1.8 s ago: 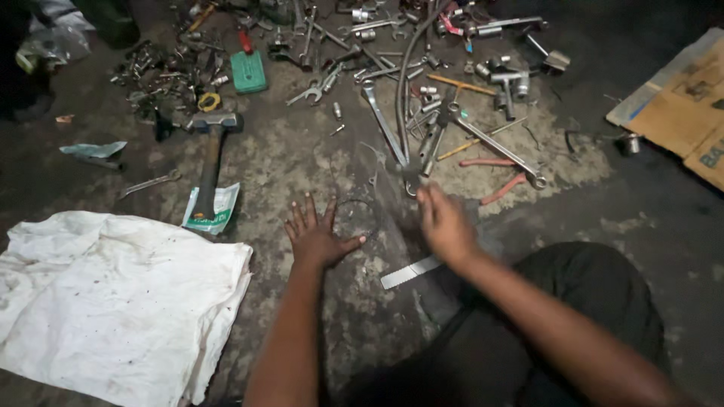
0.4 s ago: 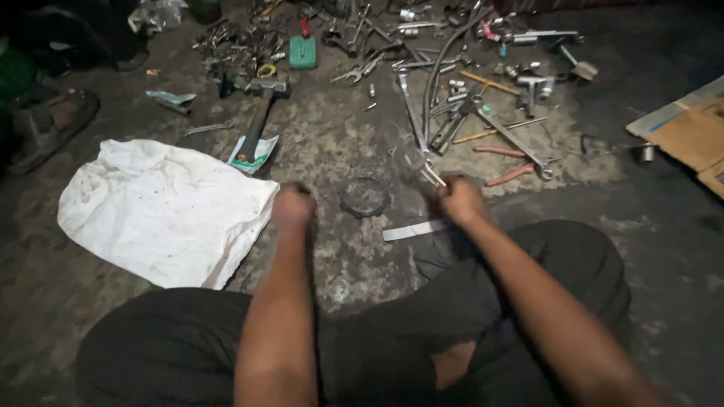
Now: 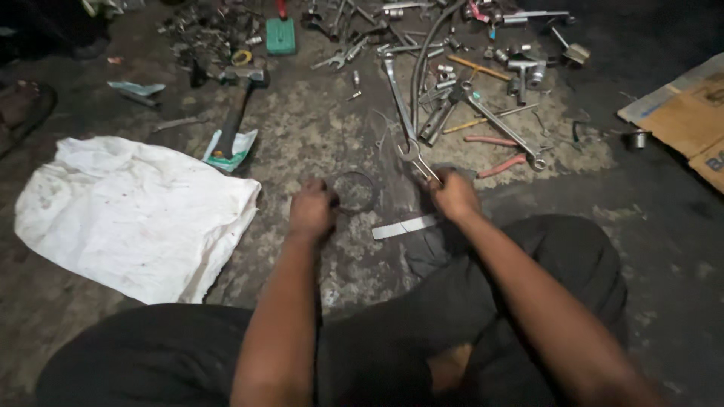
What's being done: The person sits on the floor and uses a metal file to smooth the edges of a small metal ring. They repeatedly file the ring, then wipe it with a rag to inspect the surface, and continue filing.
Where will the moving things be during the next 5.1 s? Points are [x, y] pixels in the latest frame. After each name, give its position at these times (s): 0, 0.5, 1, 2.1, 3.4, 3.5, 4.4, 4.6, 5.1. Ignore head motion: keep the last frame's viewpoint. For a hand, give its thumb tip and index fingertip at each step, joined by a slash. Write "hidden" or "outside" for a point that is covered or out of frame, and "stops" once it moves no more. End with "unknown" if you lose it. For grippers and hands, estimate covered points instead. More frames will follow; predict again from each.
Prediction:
dark metal ring: [353, 192] [352, 179] [357, 177] [354, 174] [361, 186] [361, 186] [361, 188] [364, 191] [365, 184]
large double open-end wrench: [429, 174] [418, 170] [406, 161] [421, 139] [411, 191] [411, 175] [407, 170] [405, 186] [421, 154]
left hand: [335, 210]/[335, 202] [362, 195]/[341, 155] [358, 203]/[338, 147] [365, 199]/[336, 150] [378, 202]/[345, 162] [378, 204]/[344, 163] [378, 206]/[344, 165] [381, 211]/[348, 170] [381, 204]/[349, 163]
right hand: [431, 178]/[435, 174] [418, 175]/[425, 171] [405, 167]/[413, 162] [419, 144]/[425, 152] [417, 198]/[419, 195] [421, 183]/[422, 181] [407, 177]/[413, 174] [405, 187]/[408, 187] [423, 170]/[429, 171]

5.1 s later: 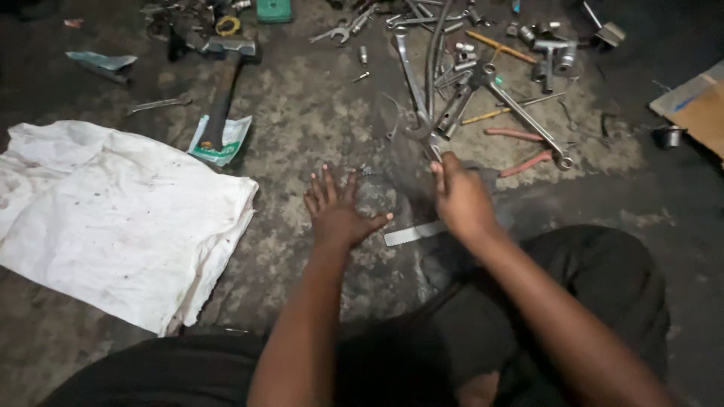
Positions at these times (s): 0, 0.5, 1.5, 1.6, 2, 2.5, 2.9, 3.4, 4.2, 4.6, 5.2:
dark metal ring: [370, 193] [376, 183] [351, 152] [359, 148] [357, 196] [355, 193] [358, 194] [355, 199] [359, 192] [363, 193] [358, 196]
large double open-end wrench: [438, 162] [435, 192] [468, 142] [466, 139] [460, 146] [435, 157] [426, 190] [420, 220] [427, 190] [437, 186] [414, 208]
left hand: [390, 220]/[352, 170] [395, 208]/[355, 155] [366, 150]/[348, 147] [373, 155]/[357, 147] [355, 189]/[347, 169] [363, 225]/[343, 163] [366, 225]/[341, 164] [365, 228]/[339, 171] [370, 221]/[342, 161] [373, 219]/[344, 161] [372, 225]/[340, 166]
right hand: [440, 182]/[445, 181] [428, 188]/[438, 194] [465, 142]/[460, 159] [464, 142]/[460, 159] [459, 147]/[455, 159] [434, 160]/[437, 165] [423, 196]/[425, 191] [409, 216]/[420, 221] [420, 177]/[421, 182] [425, 182]/[426, 179] [412, 198]/[421, 206]

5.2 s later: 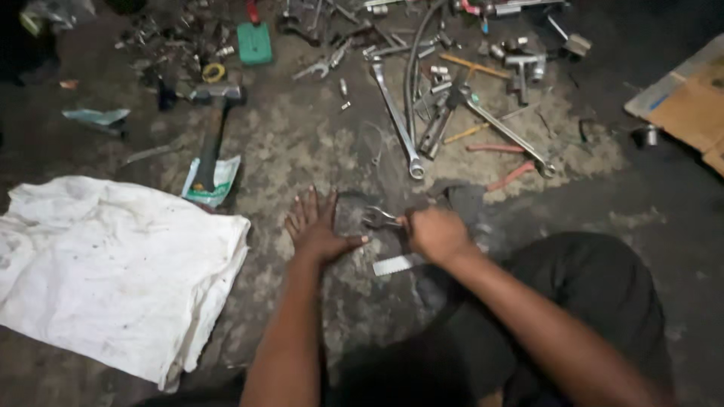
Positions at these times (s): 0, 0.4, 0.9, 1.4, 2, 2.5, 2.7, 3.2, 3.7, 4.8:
large double open-end wrench: [407, 224] [422, 208] [414, 227] [424, 200] [410, 226] [427, 184] [414, 225] [429, 178] [419, 230] [415, 230]
right hand: [404, 215]/[414, 221] [415, 204]/[415, 203] [403, 218]/[413, 223] [417, 191]/[419, 194] [404, 230]/[417, 231] [420, 191]/[415, 193] [413, 230]/[425, 230] [415, 189]/[423, 192] [406, 215]/[419, 226] [417, 238]/[420, 235]

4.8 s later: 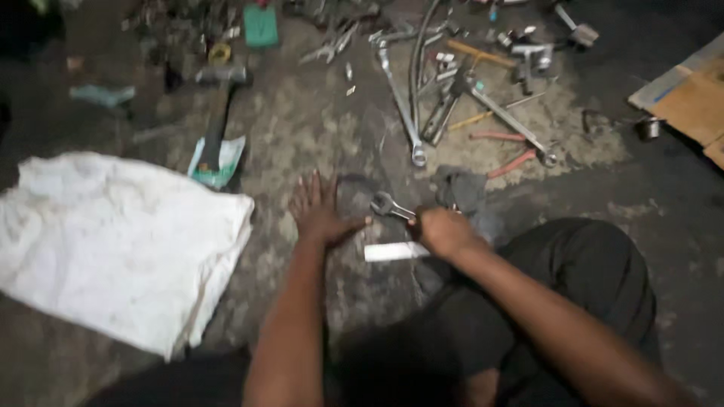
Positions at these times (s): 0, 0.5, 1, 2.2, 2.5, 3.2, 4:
dark metal ring: [355, 199] [358, 209] [354, 201] [361, 177] [366, 174] [371, 175] [377, 173]
large double open-end wrench: [416, 219] [423, 187] [444, 168] [404, 181] [406, 182] stops
left hand: [370, 225]/[332, 173] [370, 233]/[333, 186] [370, 227]/[334, 177] [342, 156]/[336, 154] [345, 149]/[333, 143] [345, 138]/[349, 144] [365, 133]/[361, 131]
right hand: [419, 226]/[421, 224] [415, 208]/[415, 206] [441, 165]/[441, 173] [406, 164]/[391, 167] [410, 161]/[394, 164] [407, 158]/[395, 166] [409, 165]/[404, 173]

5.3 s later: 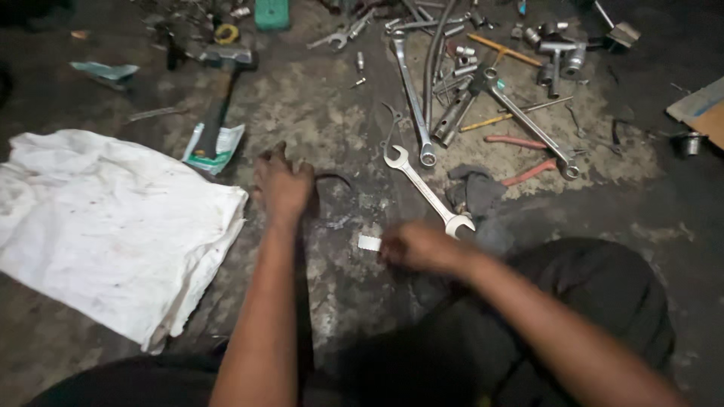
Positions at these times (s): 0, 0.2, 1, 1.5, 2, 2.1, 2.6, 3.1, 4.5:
dark metal ring: [330, 200] [330, 200] [330, 200] [330, 200] [330, 200] [330, 200] [330, 200] [333, 198] [358, 193]
left hand: [306, 169]/[281, 147] [292, 159]/[266, 136] [254, 158]/[241, 150] [275, 152]/[267, 142] [292, 152]/[277, 145] [283, 157]/[280, 147] [290, 157]/[281, 148] [346, 221]/[310, 163] [355, 176]/[350, 163]
right hand: [386, 255]/[382, 253] [322, 372]/[321, 376] [285, 371]/[282, 350] [283, 380]/[278, 353] [281, 392]/[271, 357] [281, 395]/[271, 359] [338, 316]/[330, 273] [413, 204]/[420, 179] [401, 185]/[402, 165]

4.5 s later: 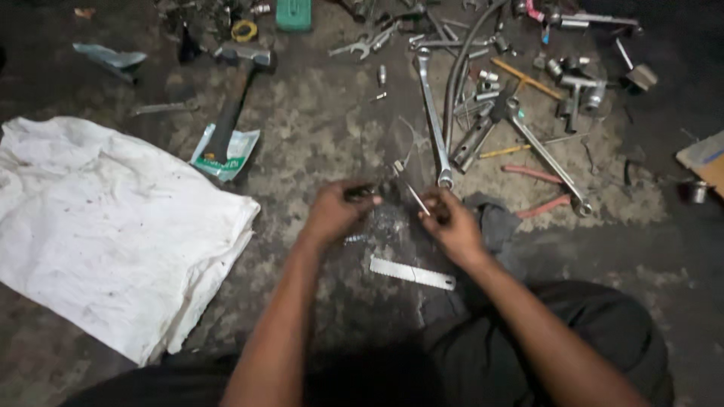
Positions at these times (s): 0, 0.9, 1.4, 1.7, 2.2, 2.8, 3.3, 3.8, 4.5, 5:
dark metal ring: [368, 213] [371, 200] [347, 211] [343, 216] stops
large double open-end wrench: [425, 210] [415, 216] [485, 194] [567, 184] [509, 189] [418, 231] [425, 266] [430, 280] [440, 286] [432, 288]
dark grey rag: [493, 220] [493, 220] [489, 226] [486, 230] [439, 209] [384, 214] [405, 236] [407, 238] [421, 222] [408, 242]
left hand: [376, 203]/[370, 187] [388, 171]/[390, 181] [387, 191]/[384, 182] [501, 258]/[491, 221] [435, 214]/[437, 196] [391, 202]/[381, 203] [427, 204]/[413, 196] [412, 195]/[409, 190] [450, 217]/[429, 198] [415, 204]/[414, 199]
right hand: [420, 214]/[423, 194] [413, 220]/[411, 201] [481, 179]/[489, 163] [590, 164]/[586, 162] [535, 175]/[531, 170] [427, 227]/[429, 220] [427, 235]/[423, 226] [431, 245]/[434, 249] [444, 242]/[437, 239] [434, 236]/[437, 247]

